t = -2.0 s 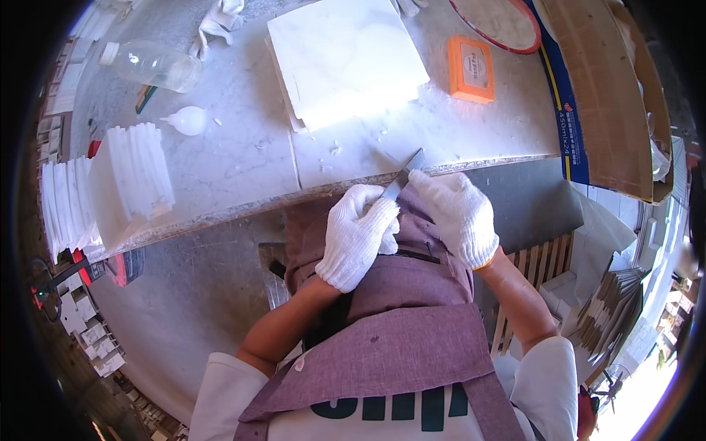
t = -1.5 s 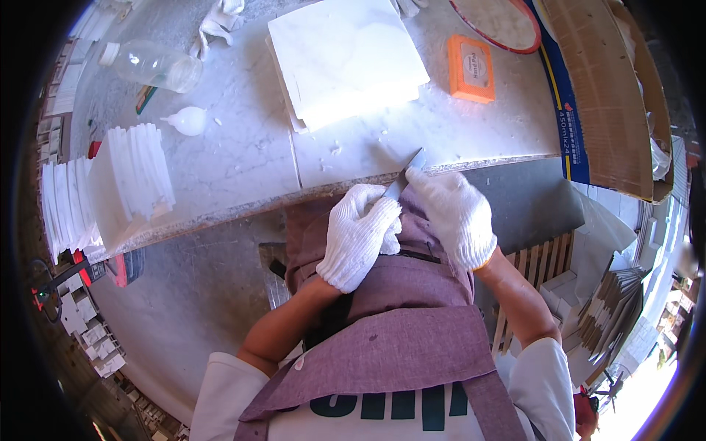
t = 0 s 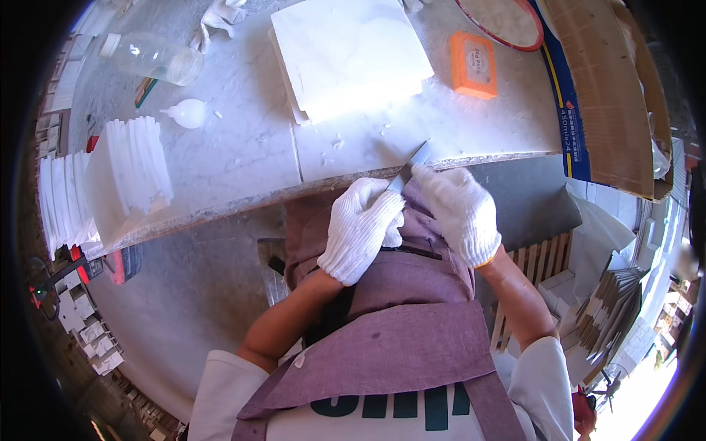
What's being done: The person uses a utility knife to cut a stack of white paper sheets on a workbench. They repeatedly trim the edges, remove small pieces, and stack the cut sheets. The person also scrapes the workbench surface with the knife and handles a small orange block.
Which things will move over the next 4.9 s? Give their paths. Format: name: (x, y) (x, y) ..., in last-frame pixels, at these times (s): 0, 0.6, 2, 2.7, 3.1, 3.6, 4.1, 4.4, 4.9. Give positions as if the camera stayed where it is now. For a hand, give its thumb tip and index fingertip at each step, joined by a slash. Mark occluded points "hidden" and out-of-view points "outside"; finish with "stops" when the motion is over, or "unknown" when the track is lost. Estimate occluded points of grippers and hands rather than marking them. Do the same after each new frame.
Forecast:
flat metal scraper blade: (408, 169) (411, 167) (410, 169) (396, 170) (389, 171) (387, 163) (395, 159) (394, 163) (402, 156)
flat metal scraper blade: hidden hidden hidden (446, 140) (413, 164) (416, 153) (406, 158) (414, 152) (402, 175)
left hand: (398, 193)/(396, 195) (399, 192)/(397, 196) (397, 191)/(397, 192) (371, 183)/(370, 169) (361, 185)/(370, 166) (357, 175)/(360, 170) (361, 179)/(367, 160) (367, 177)/(372, 163) (364, 183)/(375, 160)
right hand: (419, 201)/(407, 183) (416, 207)/(403, 187) (435, 186)/(428, 161) (458, 173)/(458, 149) (436, 188)/(429, 165) (429, 185)/(426, 164) stops

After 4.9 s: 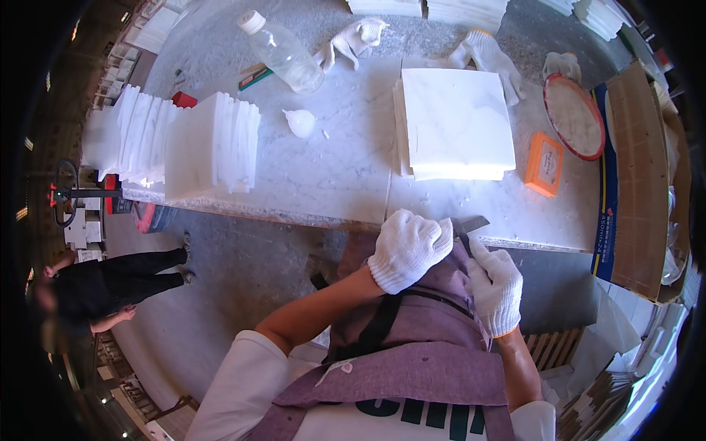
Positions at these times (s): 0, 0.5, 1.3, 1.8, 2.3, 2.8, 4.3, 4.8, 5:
flat metal scraper blade: (469, 225) (475, 232) (508, 201) (530, 178) (567, 137) (556, 104) hidden hidden hidden
flat metal scraper blade: (464, 240) (490, 199) (520, 201) (536, 202) (561, 230) (555, 228) (408, 264) (411, 254) (406, 259)
left hand: (431, 238)/(447, 222) (441, 238)/(451, 219) (497, 163)/(492, 155) (490, 179)/(491, 182) (537, 125)/(526, 127) (554, 96)/(531, 77) (366, 165)/(369, 152) (375, 157)/(371, 138) (425, 170)/(422, 138)
right hand: (480, 259)/(483, 236) (495, 237)/(500, 209) (562, 216)/(563, 192) (533, 213)/(526, 196) (557, 241)/(553, 211) (553, 244)/(539, 225) (420, 269)/(411, 248) stops

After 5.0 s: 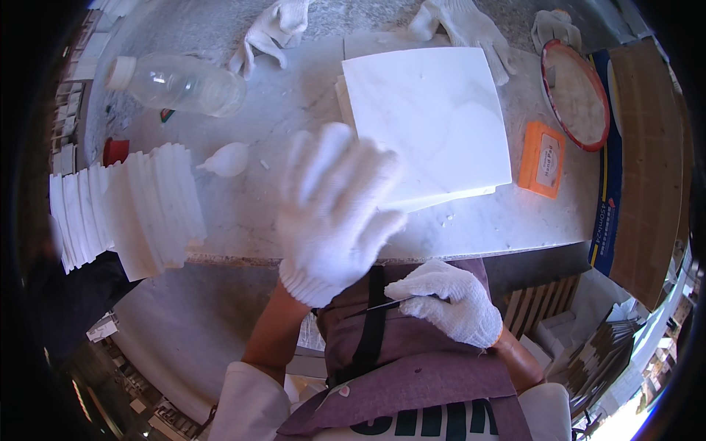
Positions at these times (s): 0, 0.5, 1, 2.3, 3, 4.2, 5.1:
flat metal scraper blade: (386, 304) (416, 333) (558, 214) (569, 120) (476, 155) (488, 201) (430, 169)
small white squeeze bottle with nozzle: (228, 160) (228, 160) (228, 160) (228, 160) (228, 160) (228, 160) (276, 191)
left hand: (393, 209)/(384, 166) (461, 231)/(466, 179) (422, 270)/(430, 250) (438, 281)/(448, 264) (418, 279)/(421, 269) (277, 201)/(227, 196) (305, 187)/(295, 180)
right hand: (405, 310)/(393, 287) (424, 335)/(411, 309) (566, 246)/(572, 209) (592, 138)/(583, 120) (513, 177)/(503, 155) (501, 242)/(473, 219) (453, 196)/(445, 155)

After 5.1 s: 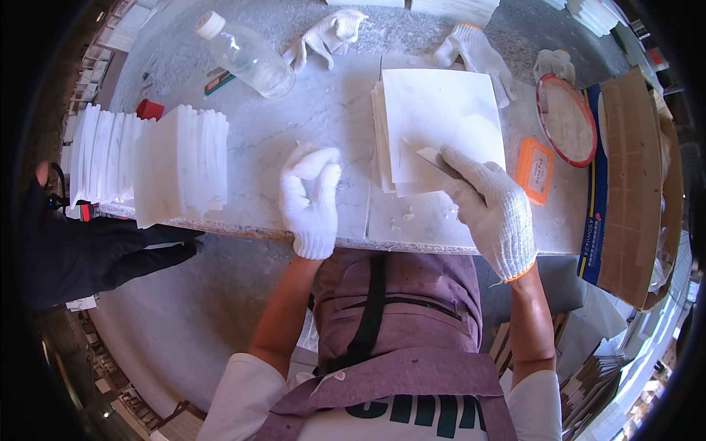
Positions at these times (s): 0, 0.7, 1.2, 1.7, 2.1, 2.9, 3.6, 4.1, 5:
flat metal scraper blade: (440, 163) (419, 147) (423, 161) (421, 166) (415, 159) (434, 227) stops
small white squeeze bottle with nozzle: (312, 161) (315, 160) (315, 162) (316, 162) (321, 160) (360, 138) stops
left hand: (333, 168)/(327, 159) (337, 167)/(328, 154) (339, 166)/(328, 156) (338, 166)/(327, 154) (332, 166)/(323, 150) (353, 147)/(353, 118) (347, 144)/(358, 118) stops
right hand: (458, 186)/(453, 153) (438, 170)/(429, 137) (444, 183)/(430, 151) (442, 194)/(428, 158) (439, 187)/(423, 155) (439, 257)/(444, 226) stops

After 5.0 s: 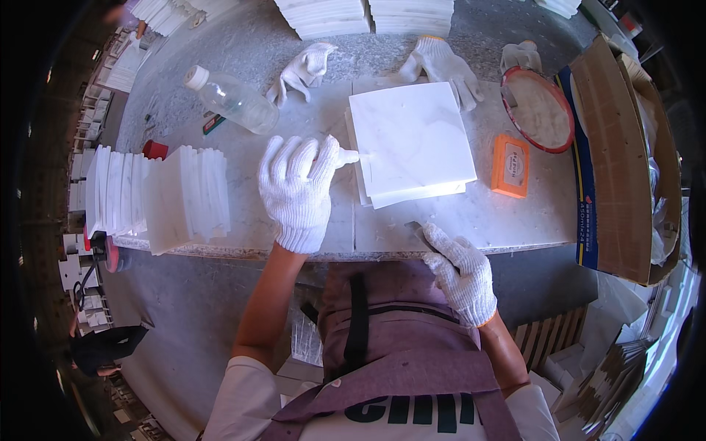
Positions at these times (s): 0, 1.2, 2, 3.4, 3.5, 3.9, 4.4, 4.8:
flat metal scraper blade: (419, 232) (415, 247) (407, 257) (408, 271) (406, 270) (411, 276) (423, 312) (433, 303)
small white squeeze bottle with nozzle: (338, 158) (263, 150) (266, 154) stops
left hand: (327, 164)/(334, 142) (279, 151)/(264, 142) (286, 157)/(258, 140) (367, 189)/(370, 159) (356, 172)/(354, 143) (377, 183)/(369, 130) (380, 208)/(388, 146) (406, 307)/(436, 250)
right hand: (427, 257)/(429, 229) (425, 270)/(413, 246) (419, 275)/(412, 264) (421, 286)/(413, 264) (420, 285)/(412, 264) (420, 287)/(411, 269) (427, 312)/(414, 287) (446, 312)/(433, 287)

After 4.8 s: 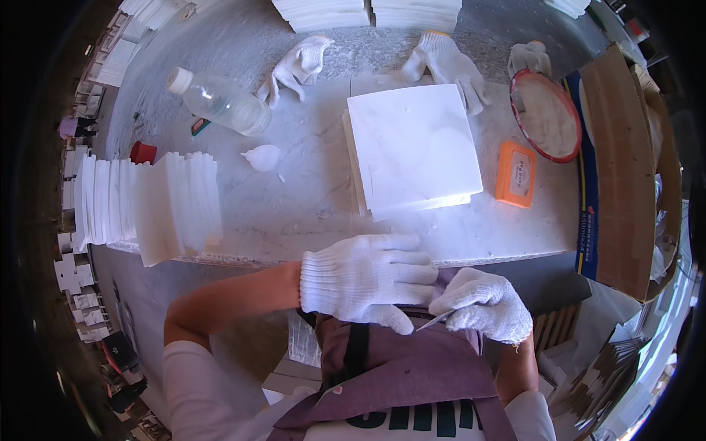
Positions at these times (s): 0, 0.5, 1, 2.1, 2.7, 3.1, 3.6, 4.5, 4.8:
flat metal scraper blade: (436, 320) (549, 317) (501, 191) (399, 93) (400, 108) (393, 129) (382, 104) (369, 137) (360, 137)
left hand: (408, 322)/(439, 263) (436, 313)/(462, 277) (417, 164)/(412, 115) (397, 236)/(407, 226) (398, 233)/(407, 223) stops
right hand: (448, 328)/(436, 304) (528, 322)/(510, 315) (502, 228)/(494, 208) (436, 110)/(421, 89) (437, 122)/(417, 100) (432, 149)/(412, 124) (418, 119)/(401, 97) (401, 161)/(382, 131) (399, 159)/(376, 129)

